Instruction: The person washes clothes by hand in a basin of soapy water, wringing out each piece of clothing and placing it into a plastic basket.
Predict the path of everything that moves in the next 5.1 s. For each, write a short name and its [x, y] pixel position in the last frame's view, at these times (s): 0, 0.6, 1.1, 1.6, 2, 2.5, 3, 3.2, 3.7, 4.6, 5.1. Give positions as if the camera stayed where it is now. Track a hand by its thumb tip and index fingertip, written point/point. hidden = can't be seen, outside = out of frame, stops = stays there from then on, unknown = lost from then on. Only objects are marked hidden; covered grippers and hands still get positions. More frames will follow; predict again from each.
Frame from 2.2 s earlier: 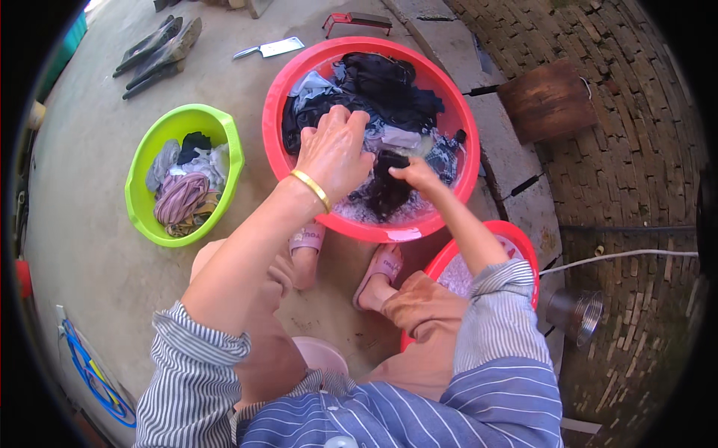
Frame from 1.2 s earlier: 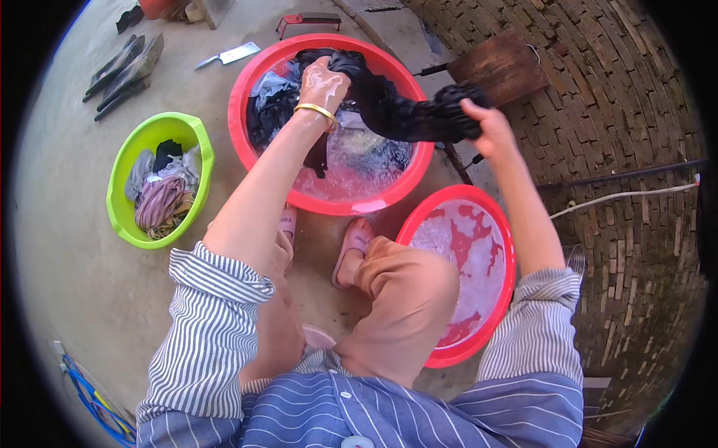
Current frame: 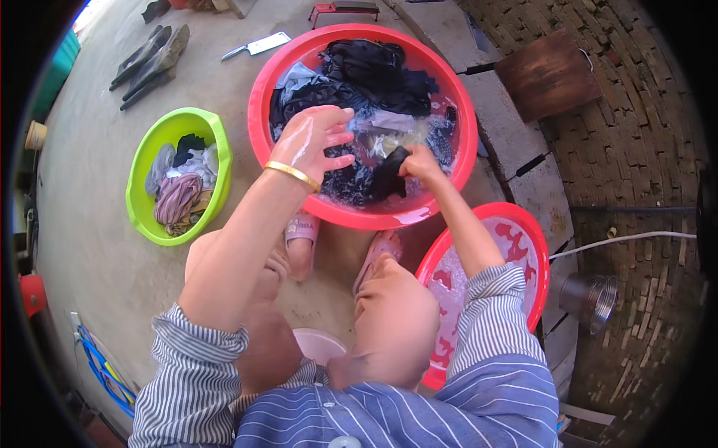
black garment: [385, 177] [417, 113] [407, 109] [406, 107] [393, 140] [374, 101] [397, 113] [379, 133] [346, 140] [194, 191] [194, 191]
blue and white checked cloth: [440, 143] [440, 143] [440, 143] hidden hidden hidden hidden hidden hidden [411, 172] [407, 173]
left hand: [349, 113]/[343, 113] [355, 91]/[390, 115] [375, 85]/[403, 78] [381, 76]/[401, 89] [422, 180]/[370, 105] [359, 84]/[401, 87] [406, 92]/[431, 100] [443, 122]/[434, 107] [433, 128]/[404, 109] [261, 146]/[260, 126] [379, 193]/[379, 170]
right hand: [401, 173]/[398, 159] [499, 178]/[477, 57] [481, 85]/[463, 79] [475, 72]/[454, 61] [394, 100]/[407, 100] [460, 76]/[424, 73] [454, 44]/[442, 52] [413, 62]/[420, 67] [395, 74]/[402, 66] [432, 166]/[447, 155] [437, 166]/[430, 154]

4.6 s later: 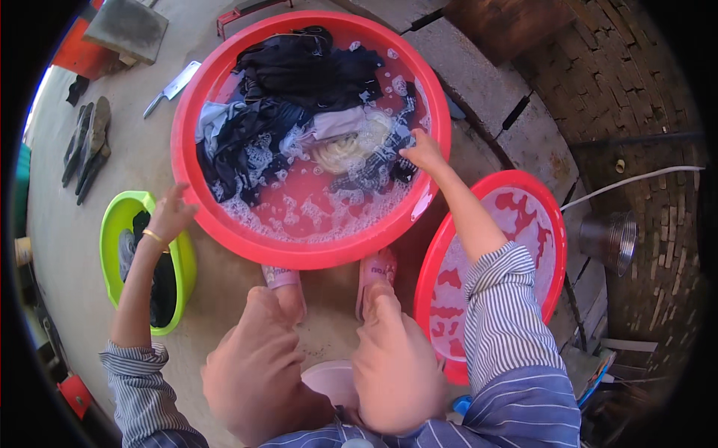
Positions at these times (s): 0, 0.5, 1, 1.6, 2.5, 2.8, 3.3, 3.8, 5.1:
blue and white checked cloth: [381, 166] [376, 167] [347, 171] [321, 188] [298, 206] [300, 239] [315, 221] [336, 215] hidden
cream towel: [350, 148] [350, 148] [350, 148] [350, 148] [350, 148] [350, 148] [350, 148] [350, 148] [284, 191]
left hand: [199, 209]/[191, 185] [351, 204]/[344, 176] [345, 161]/[355, 169] [292, 170]/[299, 168] [275, 176]/[311, 186] [282, 176]/[309, 191] [311, 213]/[334, 199] [353, 218]/[345, 185] [285, 128]/[329, 138]
right hand: [403, 154]/[417, 134] [408, 152]/[396, 139] [350, 172]/[349, 162] [356, 171]/[363, 162] [314, 226]/[302, 208] [316, 274]/[298, 247] [302, 192]/[293, 172] [314, 161]/[314, 170] [302, 195]/[298, 164]

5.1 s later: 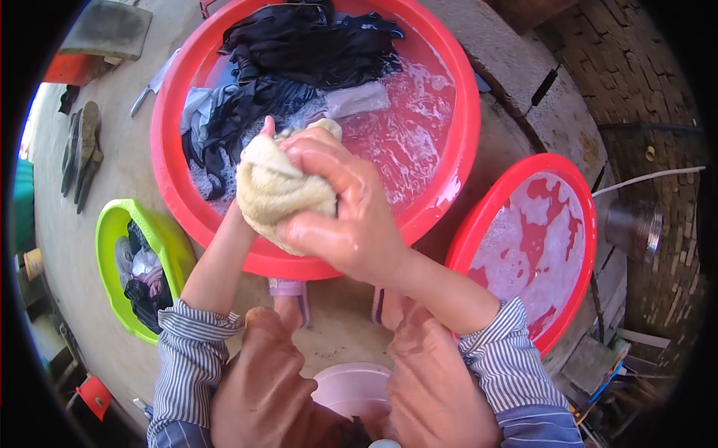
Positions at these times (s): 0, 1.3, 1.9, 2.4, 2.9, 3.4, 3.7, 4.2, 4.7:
cream towel: [283, 188] [328, 173] [260, 178] [311, 157] [340, 166] [323, 162] [298, 170] [307, 220] [354, 174]
left hand: [269, 116]/[327, 124] [290, 206]/[279, 183] [181, 149]/[185, 101] [173, 155]/[181, 148] [281, 185]/[285, 177] [262, 162]/[276, 150] [251, 164]/[240, 156] [256, 174]/[305, 163] [278, 180]/[301, 168]
right hand: [290, 211]/[280, 168] [375, 189]/[365, 151] [339, 202]/[331, 162] [383, 174]/[372, 160] [368, 176]/[368, 163] [352, 166]/[351, 152] [365, 197]/[366, 183] [283, 274]/[265, 213] [431, 143]/[418, 118]

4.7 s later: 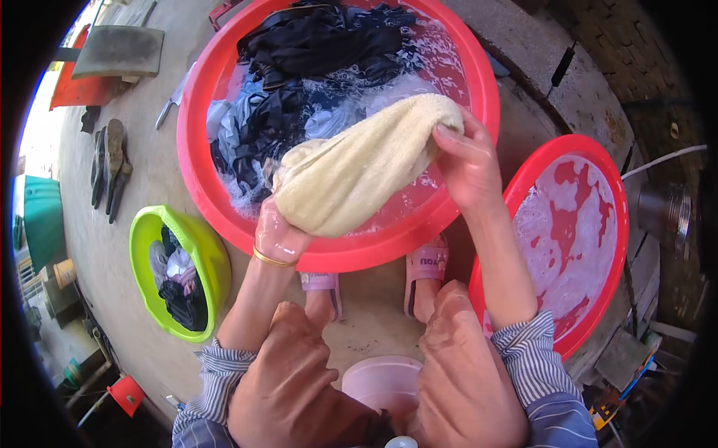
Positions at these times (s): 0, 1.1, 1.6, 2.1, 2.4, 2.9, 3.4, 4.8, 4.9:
cream towel: [359, 166] [371, 175] [346, 165] [348, 216] [333, 223] [153, 253] [169, 242] stops
lilac garment with strap: [404, 90] [404, 90] [404, 90] [404, 90] [404, 90] [415, 111] [388, 142] [359, 166] [357, 165]
left hand: [295, 178]/[316, 164] [373, 215]/[338, 152] [305, 176]/[280, 114] [371, 301]/[387, 294] [353, 290]/[359, 278] [176, 289]/[169, 279] [325, 162]/[323, 156] [292, 166]/[302, 175] [318, 171]/[321, 171]
right hand: [438, 128]/[423, 104] [359, 137]/[369, 120] [405, 105]/[366, 118] [303, 210]/[304, 197] [308, 210]/[305, 202] [420, 85]/[440, 71] [405, 137]/[418, 117] [403, 140]/[411, 119] [380, 148]/[391, 122]

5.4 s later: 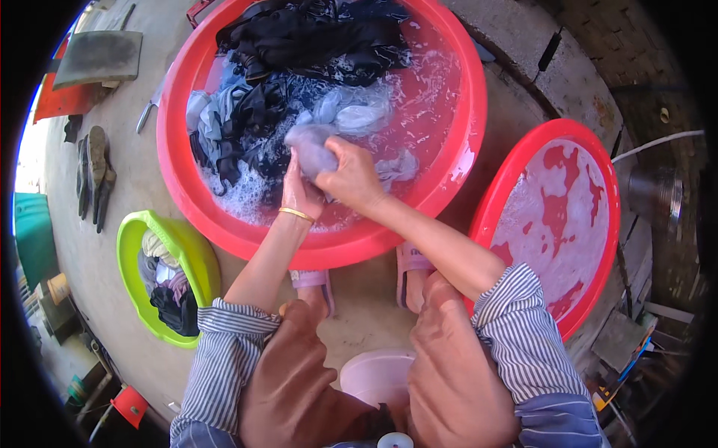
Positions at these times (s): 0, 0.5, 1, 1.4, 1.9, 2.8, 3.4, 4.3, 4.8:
lilac garment with strap: [314, 151] [340, 173] [307, 154] [299, 157] [389, 180] [354, 185] [347, 211] [376, 211] [126, 290]
left hand: [300, 154]/[317, 148] [296, 151]/[317, 146] [289, 168]/[326, 158] [283, 167]/[311, 154] [329, 198]/[397, 184] unknown
right hand: [324, 169]/[327, 156] [353, 152]/[366, 134] [317, 194]/[324, 173] [325, 210]/[325, 173] [441, 121]/[348, 94] [305, 163]/[309, 126] [277, 212]/[270, 173] [325, 159]/[320, 169] [392, 91]/[408, 86]

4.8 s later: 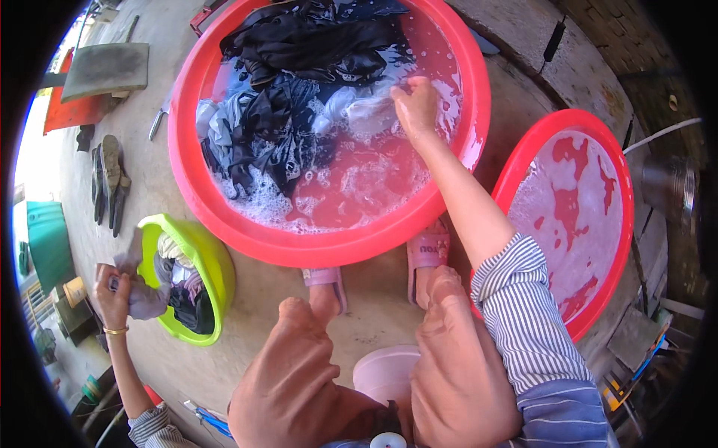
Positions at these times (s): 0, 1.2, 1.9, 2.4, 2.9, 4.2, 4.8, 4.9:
lilac garment with strap: [140, 289] [178, 281] [184, 282] [186, 276] stops
light blue cloth: [359, 109] [302, 166] [331, 166] [298, 131] [314, 186] [312, 226] [357, 183] [356, 182]
left hand: [125, 278]/[119, 280] [304, 135]/[333, 132] [151, 229]/[151, 226] [238, 179]/[260, 175] [298, 156]/[314, 145] [306, 177]/[342, 181] [330, 176]/[388, 187] [331, 178]/[388, 191]
right hand: [395, 89]/[411, 83] [275, 173]/[292, 162] [355, 158]/[358, 153] [283, 139]/[290, 126] [288, 139]/[307, 135] [321, 273]/[299, 250] [377, 132]/[336, 122] [351, 144]/[331, 133]

